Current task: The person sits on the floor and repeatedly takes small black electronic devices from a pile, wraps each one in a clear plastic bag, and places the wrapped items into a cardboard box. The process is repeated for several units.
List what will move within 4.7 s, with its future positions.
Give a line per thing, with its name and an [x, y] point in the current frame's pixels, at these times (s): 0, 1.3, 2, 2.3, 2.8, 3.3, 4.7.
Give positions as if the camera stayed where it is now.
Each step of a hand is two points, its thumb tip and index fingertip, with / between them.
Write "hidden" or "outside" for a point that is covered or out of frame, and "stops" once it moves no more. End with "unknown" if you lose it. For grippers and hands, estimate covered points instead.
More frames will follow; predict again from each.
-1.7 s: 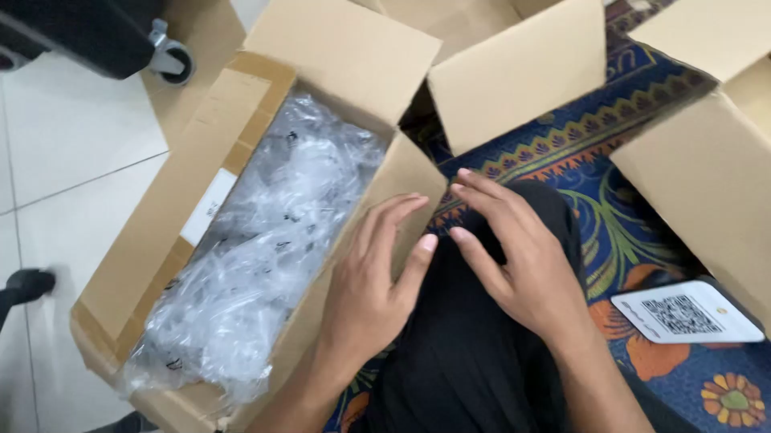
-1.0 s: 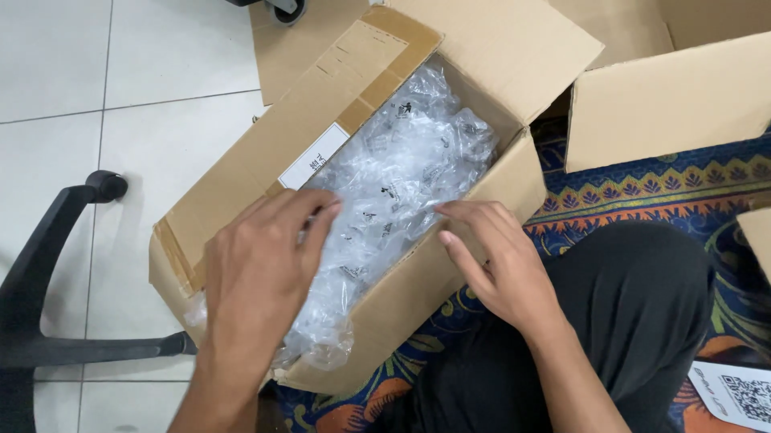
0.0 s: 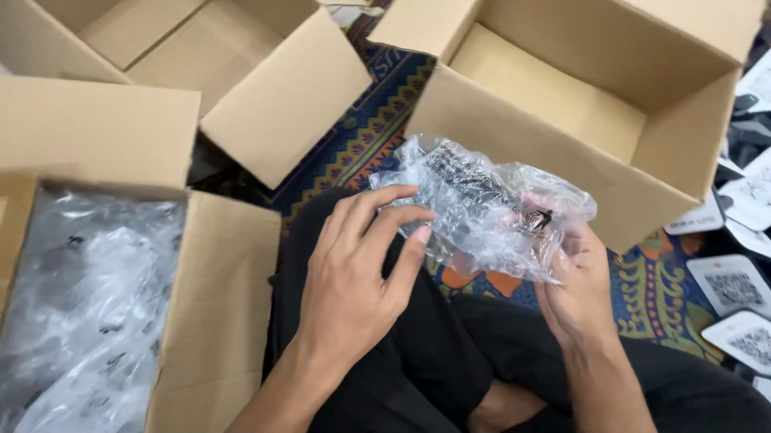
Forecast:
black QR code device with white face: [464, 180] [464, 180] [689, 238] [620, 290] [597, 271] [583, 277] [565, 269]
clear plastic bag: [484, 210] [501, 218] [498, 213] [523, 218] [535, 210] [526, 212] [523, 217]
left hand: [423, 234]/[422, 216] [507, 211]/[500, 203] [510, 212]/[502, 202] [534, 228]/[537, 213] [513, 238]/[513, 220] [498, 241]/[493, 225] [498, 262]/[493, 254]
right hand: [531, 229]/[529, 199] [576, 239]/[580, 222] [642, 245]/[633, 232] [554, 277]/[594, 221] [555, 254]/[574, 255] [554, 253]/[551, 259] [558, 265]/[555, 272]

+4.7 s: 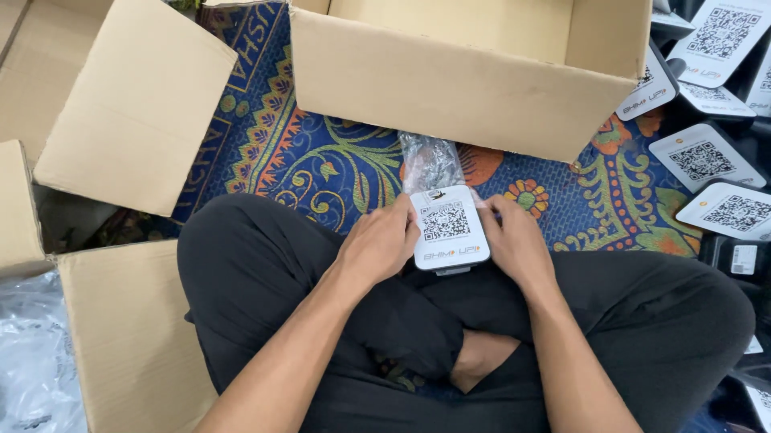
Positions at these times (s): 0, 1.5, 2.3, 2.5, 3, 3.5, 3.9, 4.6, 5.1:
black QR code device with white face: [447, 227] [449, 198] [439, 197] [440, 209] [438, 213] [439, 213] [449, 213] [443, 198] [454, 188]
clear plastic bag: [430, 166] [445, 175] [436, 173] [438, 181] [448, 227] [448, 234] [454, 224] [448, 205] [460, 186]
left hand: [414, 224]/[408, 217] [415, 208]/[407, 193] [401, 215]/[401, 202] [409, 240]/[401, 229] [429, 247]/[412, 239] [431, 243]/[415, 240] [436, 232]/[428, 220] [420, 214]/[415, 207] [416, 203]/[424, 193]
right hand: [481, 204]/[484, 210] [478, 207]/[482, 200] [472, 216]/[475, 195] [477, 217]/[476, 206] [478, 221]/[475, 213] [481, 219]/[478, 202] [498, 209]/[498, 184] [478, 202]/[488, 214] [508, 180]/[509, 204]

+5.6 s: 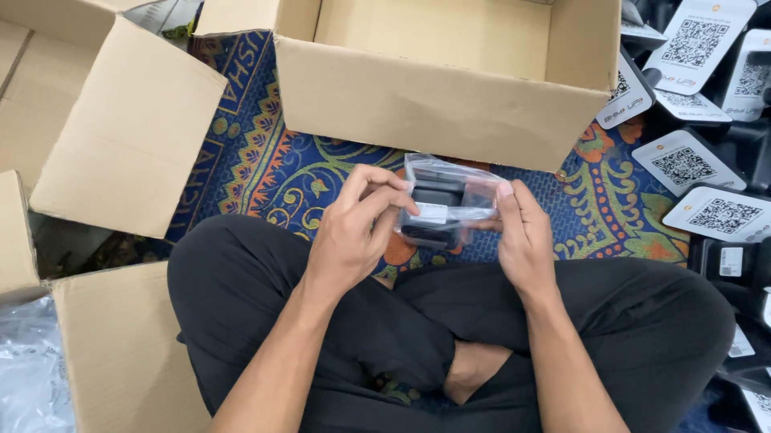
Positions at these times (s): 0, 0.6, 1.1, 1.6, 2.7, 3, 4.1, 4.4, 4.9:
black QR code device with white face: [435, 209] [452, 236] [447, 244] [431, 206] [459, 191] [498, 165] [554, 79] [548, 83] [556, 80]
clear plastic bag: [448, 201] [443, 217] [433, 224] [407, 201] [462, 190] [500, 161] [558, 71] [551, 75] [560, 72]
left hand: [397, 206]/[410, 205] [456, 254]/[432, 168] [434, 220]/[433, 184] [386, 173]/[394, 139] [385, 165]/[400, 157] [446, 149]/[442, 132] [536, 93]/[531, 96] [529, 96]/[526, 94] [531, 89]/[527, 53]
right hand: [506, 187]/[477, 188] [492, 198]/[476, 221] [467, 222]/[445, 210] [465, 211]/[444, 195] [483, 197]/[503, 155] [524, 166]/[548, 109] [561, 76]/[591, 38] [588, 47]/[599, 18] [595, 70]/[591, 53]

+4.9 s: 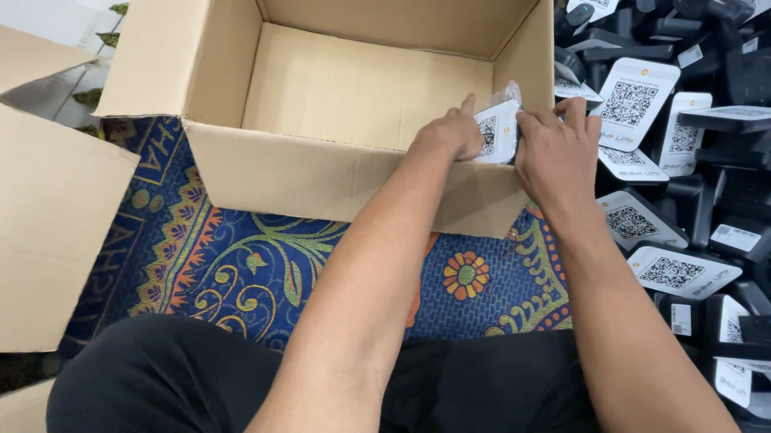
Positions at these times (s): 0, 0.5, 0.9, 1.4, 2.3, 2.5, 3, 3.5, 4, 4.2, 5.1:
black QR code device with white face: [747, 350] [747, 350] [747, 350] [747, 350] [747, 350] [747, 350] [734, 332] [726, 346] [527, 277] [428, 281] [368, 264]
left hand: [470, 141]/[465, 100] [461, 146]/[476, 121] [459, 148]/[475, 128] [456, 88]/[458, 75] [682, 408]/[676, 386] [761, 425]/[767, 396] outside outside/[766, 366] [533, 365]/[518, 317] [398, 323]/[384, 270] [335, 291]/[328, 257]
right hand: [525, 138]/[522, 119] [519, 129]/[519, 126] [519, 131]/[519, 132] [547, 132]/[543, 115] [729, 407]/[723, 381] outside/[750, 406] [738, 426]/[726, 392] outside [614, 381]/[609, 316] [488, 357]/[479, 303] [380, 289]/[386, 275]

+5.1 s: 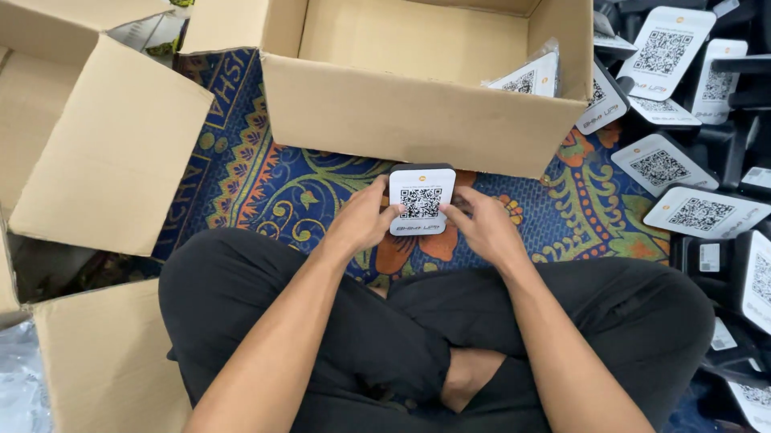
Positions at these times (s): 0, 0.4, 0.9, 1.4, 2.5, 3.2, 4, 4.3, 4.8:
clear plastic bag: hidden hidden hidden hidden [78, 418] [412, 235] [417, 214] [419, 218] [421, 211]
left hand: [402, 206]/[394, 181] [401, 217]/[390, 187] [270, 271]/[225, 219] outside outside [314, 167]/[300, 190] [343, 183]/[320, 167] [393, 279]/[343, 235] [378, 237]/[360, 244]
right hand: [440, 208]/[442, 201] [439, 218]/[447, 200] [304, 251]/[283, 198] outside [151, 310]/[151, 297] [540, 234]/[450, 200] [498, 218]/[485, 218] [503, 213]/[488, 216] [492, 222]/[479, 222]

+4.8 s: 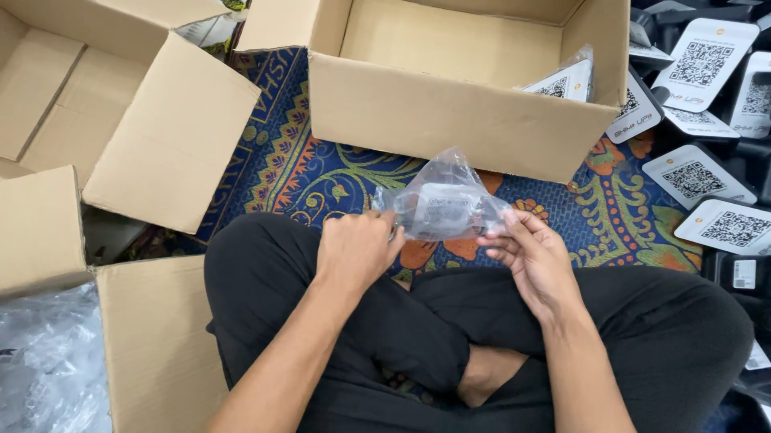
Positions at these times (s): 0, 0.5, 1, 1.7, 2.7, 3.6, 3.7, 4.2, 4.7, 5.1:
black QR code device with white face: [449, 204] [449, 204] [449, 204] [450, 210] [475, 247] [462, 234] [461, 231] [433, 262] [443, 253] [469, 223]
clear plastic bag: [442, 202] [442, 211] [438, 235] [408, 200] [408, 202] [398, 146] [402, 143] [408, 155] [408, 163] [412, 138]
left hand: [399, 225]/[381, 232] [393, 228]/[381, 228] [446, 213]/[423, 155] [396, 174]/[393, 172] [413, 184]/[406, 181] [440, 215]/[410, 181] [429, 203]/[402, 195] [404, 172]/[405, 161] [422, 199]/[414, 149] [397, 197]/[395, 170]
right hand: [513, 217]/[500, 217] [511, 216]/[500, 214] [472, 231]/[463, 227] [447, 224]/[456, 202] [477, 247]/[496, 217] [475, 229]/[477, 215] [476, 224]/[474, 217] [445, 255]/[441, 245] [456, 243]/[446, 243] [487, 214]/[467, 216]

